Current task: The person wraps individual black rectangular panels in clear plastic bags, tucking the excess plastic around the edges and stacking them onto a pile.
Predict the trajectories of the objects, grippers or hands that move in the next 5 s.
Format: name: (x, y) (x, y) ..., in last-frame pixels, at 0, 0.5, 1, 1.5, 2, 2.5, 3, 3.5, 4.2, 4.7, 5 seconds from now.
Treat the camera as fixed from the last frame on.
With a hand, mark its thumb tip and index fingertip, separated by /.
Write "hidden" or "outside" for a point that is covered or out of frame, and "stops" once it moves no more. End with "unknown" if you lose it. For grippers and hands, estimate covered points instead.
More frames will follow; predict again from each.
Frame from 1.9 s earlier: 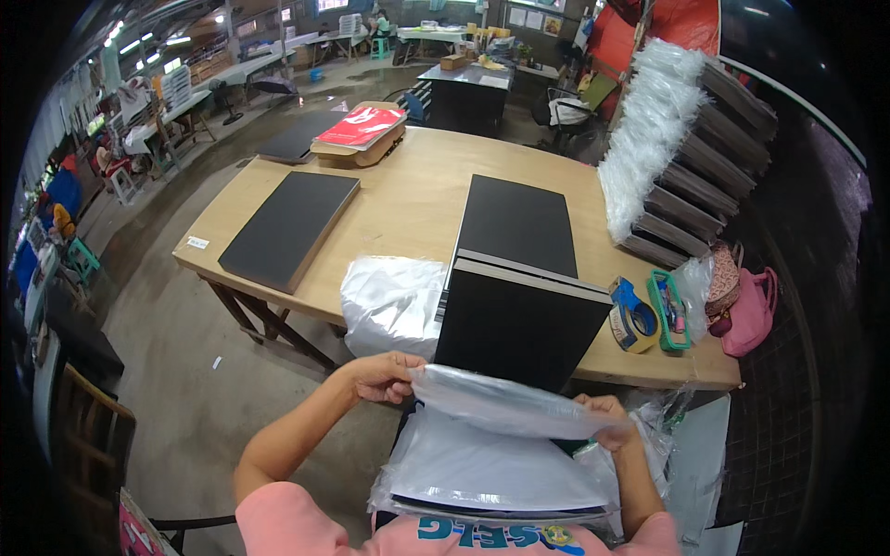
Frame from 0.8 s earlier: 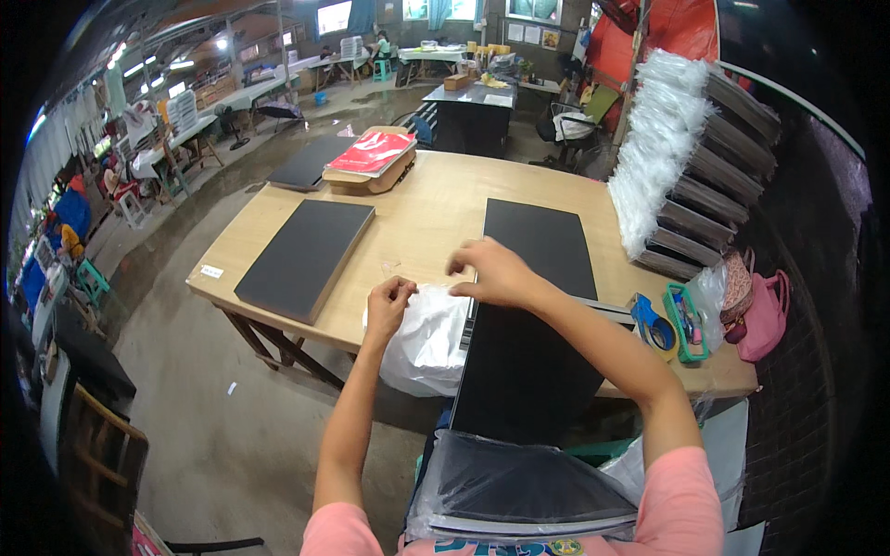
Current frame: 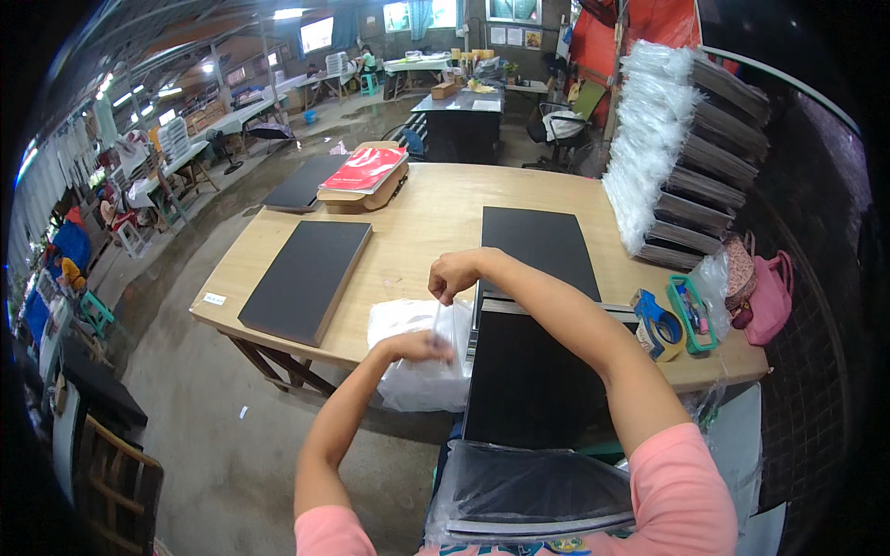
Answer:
black rectangular panel: (535, 382) (535, 382) (535, 382) (566, 395) (530, 457) (527, 481) (539, 477) stops
clear plastic bag: (424, 350) (439, 439) (530, 436) (556, 393) (529, 456) (526, 481) (539, 477) stops
clear plastic bag: hidden hidden hidden hidden hidden hidden (430, 344) (426, 334) (425, 332) (428, 345) (426, 404)
left hand: (454, 355)/(450, 364) (339, 406)/(390, 408) (405, 378)/(452, 368) (477, 388)/(491, 369) (452, 430)/(454, 441) (367, 330)/(352, 323) (401, 292)/(403, 296) (418, 289)/(405, 263) (417, 282)/(409, 259) (429, 351)/(434, 368) (328, 404)/(373, 394)
right hand: (450, 307)/(446, 303) (582, 449)/(563, 456) (675, 449)/(648, 460) (652, 367)/(650, 362) (599, 456)/(596, 457) (576, 458)/(576, 450) (464, 314)/(458, 294) (435, 274)/(436, 270) (431, 283)/(430, 278) (427, 317)/(427, 314) (543, 438)/(525, 448)

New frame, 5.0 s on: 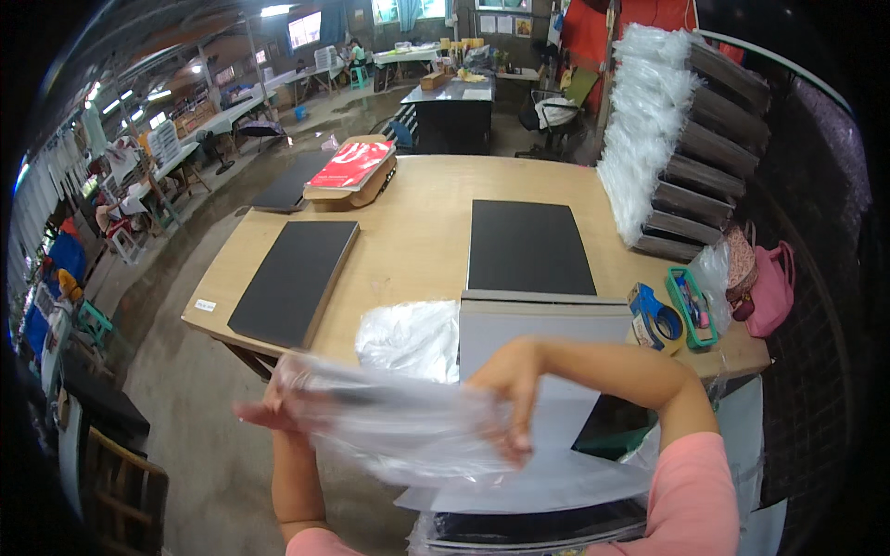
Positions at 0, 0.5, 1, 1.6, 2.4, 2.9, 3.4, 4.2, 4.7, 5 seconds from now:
black rectangular panel: (556, 396) (556, 396) (539, 398) (534, 438) (522, 499) stops
black rectangular panel: hidden hidden (519, 388) (519, 388) (519, 388) (519, 388) (519, 388) (537, 379) (538, 400) (538, 427)
clear plastic bag: (403, 424) (519, 461) (540, 390) (535, 437) (522, 499) stops
clear plastic bag: hidden hidden hidden hidden (402, 369) (413, 351) (400, 412) (536, 392) (534, 408) (538, 426)
left hand: (306, 424)/(352, 411) (403, 445)/(405, 436) (452, 379)/(459, 371) (437, 414)/(444, 420) (369, 335)/(356, 290) (385, 298)/(385, 299) (364, 427)/(380, 437) (448, 375)/(445, 362) (449, 383)/(455, 383) (431, 412)/(434, 416)
right hand: (530, 455)/(513, 462) (639, 447)/(625, 447) (637, 350)/(633, 338) (611, 441)/(605, 442) (570, 455)/(574, 444) (417, 294)/(411, 286) (423, 421)/(428, 420) (634, 381)/(634, 369) (632, 382)/(627, 383) (614, 419)/(604, 414)

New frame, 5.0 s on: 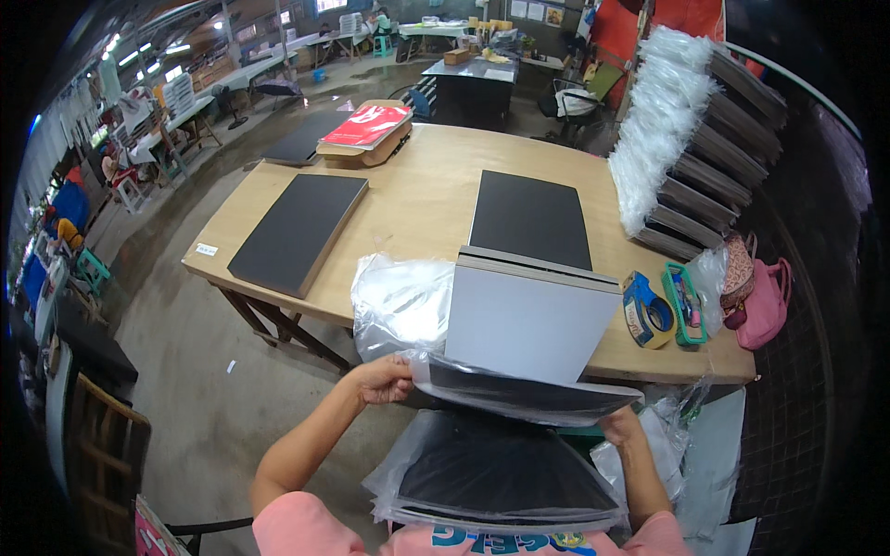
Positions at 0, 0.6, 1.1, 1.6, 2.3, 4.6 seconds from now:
black rectangular panel: (521, 395) (504, 450) (502, 445) (502, 445) (502, 445) hidden
clear plastic bag: (521, 395) (504, 450) (502, 445) (502, 445) (502, 445) hidden
clear plastic bag: hidden (412, 314) (412, 308) (408, 302) (457, 405) (505, 457)
left hand: (419, 367)/(422, 371) (373, 295)/(351, 280) (409, 256)/(392, 248) (408, 254)/(421, 263) (336, 382)/(371, 376) (397, 256)/(383, 249)
right hand: (597, 399)/(588, 393) (561, 441)/(561, 434) (433, 268)/(426, 243) (418, 232)/(417, 228) (612, 445)/(601, 453) (413, 256)/(412, 240)

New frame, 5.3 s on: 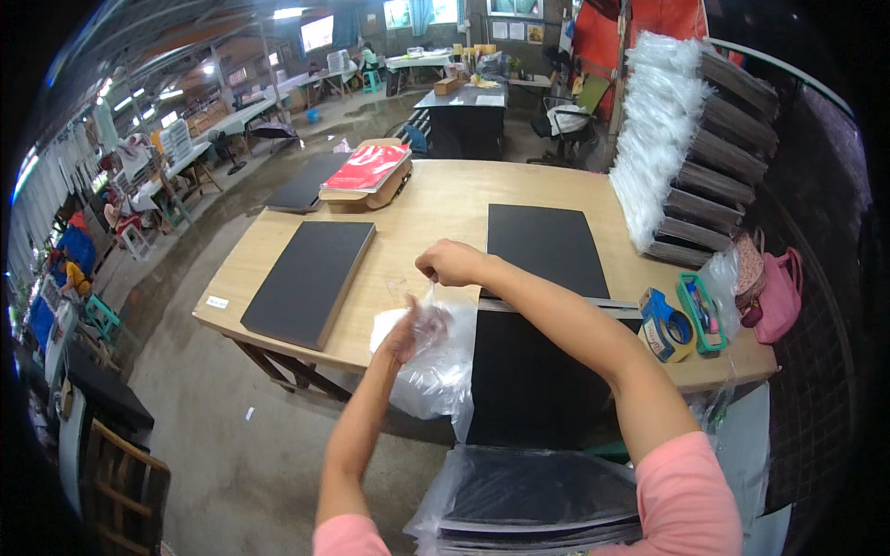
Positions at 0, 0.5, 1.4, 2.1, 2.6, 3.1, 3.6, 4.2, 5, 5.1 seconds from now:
black rectangular panel: (535, 382) (535, 382) (570, 391) (527, 494) (552, 495) stops
clear plastic bag: (434, 354) (514, 450) (620, 399) (529, 498) (552, 495) stops
clear plastic bag: hidden hidden hidden (418, 357) (425, 360) (427, 353) (430, 343) (462, 440) (557, 456) (559, 408)
left hand: (408, 314)/(431, 322) (413, 480)/(429, 467) (473, 385)/(480, 374) (442, 442)/(443, 447) (384, 330)/(381, 324) (408, 298)/(401, 282) (417, 301)/(400, 287) (359, 436)/(388, 439) (369, 391)/(459, 352) (437, 386)/(470, 343)
right hand: (436, 285)/(435, 281) (602, 428)/(590, 442) (653, 360)/(649, 347) (584, 458)/(584, 462) (594, 445)/(597, 445) (448, 309)/(435, 279) (438, 285)/(437, 275) (578, 458)/(561, 464) (672, 442)/(662, 428) (655, 415)/(653, 403)

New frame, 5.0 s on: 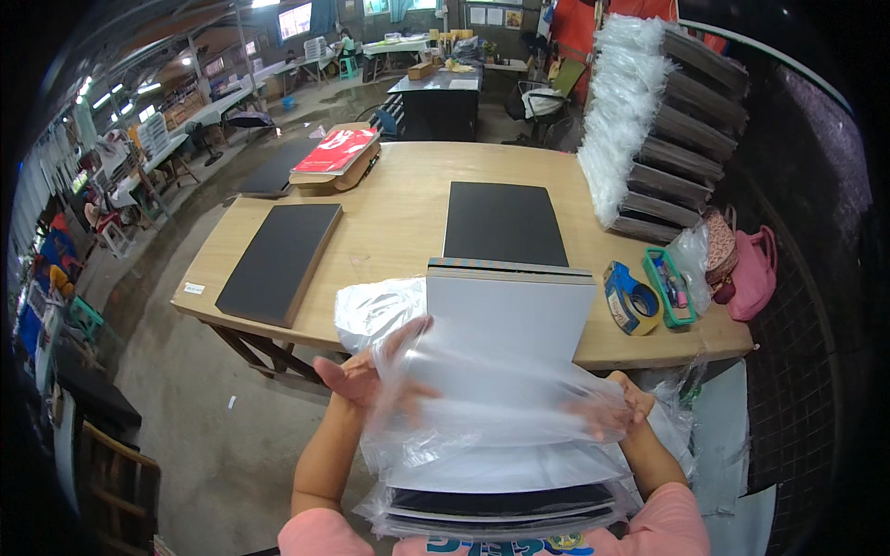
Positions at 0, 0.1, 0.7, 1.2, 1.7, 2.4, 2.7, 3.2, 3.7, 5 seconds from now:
black rectangular panel: (508, 334) (508, 334) (497, 387) (493, 462) (496, 457) (496, 457) (496, 457) (496, 457) (496, 457) hidden
black rectangular panel: hidden hidden (490, 349) (490, 349) (490, 349) (490, 349) (490, 349) (490, 349) (490, 349) (496, 451)
clear plastic bag: (494, 410) (499, 364) (497, 383) (493, 462) (496, 457) (496, 457) (496, 457) (496, 457) (496, 457) hidden
clear plastic bag: hidden hidden hidden hidden (386, 335) (391, 320) (387, 316) (350, 381) (470, 400) (496, 451)
left hand: (322, 351)/(409, 314) (387, 347)/(422, 307) (422, 356)/(433, 353) (425, 411)/(427, 422) (338, 324)/(337, 321) (373, 262)/(362, 244) (373, 268)/(366, 259) (285, 370)/(323, 368) (358, 397)/(373, 385) (376, 383)/(371, 387)
right hand: (634, 409)/(622, 395) (615, 381)/(612, 369) (599, 366)/(597, 371) (551, 431)/(553, 434) (565, 419)/(574, 405) (398, 271)/(393, 254) (394, 253)/(395, 245) (473, 398)/(465, 408) (612, 406)/(589, 416) (551, 430)/(551, 431)

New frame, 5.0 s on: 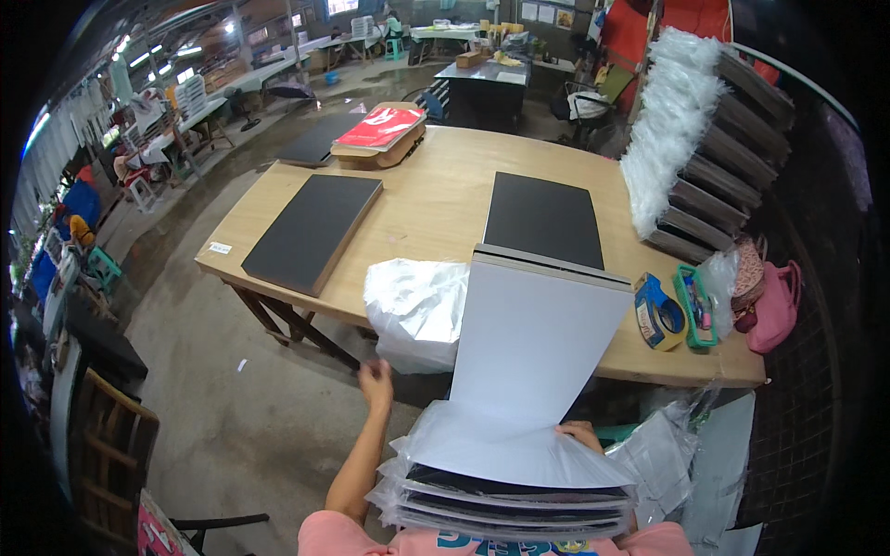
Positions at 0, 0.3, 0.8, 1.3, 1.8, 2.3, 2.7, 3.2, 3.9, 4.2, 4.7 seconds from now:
black rectangular panel: (533, 341) (533, 341) (533, 341) (533, 341) (533, 341) (533, 341) (540, 340) (529, 388) (513, 449) stops
clear plastic bag: (416, 313) (420, 315) (430, 307) (429, 303) (411, 355) (482, 401) (546, 309) (529, 388) (513, 449) stops
left hand: (399, 363)/(393, 366) (405, 294)/(394, 279) (422, 247)/(409, 225) (422, 253)/(412, 237) (373, 357)/(390, 368) (370, 362)/(408, 332) (464, 303)/(483, 270) (436, 359)/(444, 363) (372, 278)/(368, 272) (395, 262)/(393, 256) (401, 244)/(395, 245)
right hand: (562, 434)/(562, 436) (567, 429)/(573, 420) (438, 257)/(432, 241) (438, 252)/(434, 243) (431, 371)/(426, 369) (629, 446)/(612, 452) (633, 324)/(634, 314) (611, 397)/(602, 400) (571, 427)/(572, 429) (571, 384)/(578, 372) (429, 252)/(430, 241)

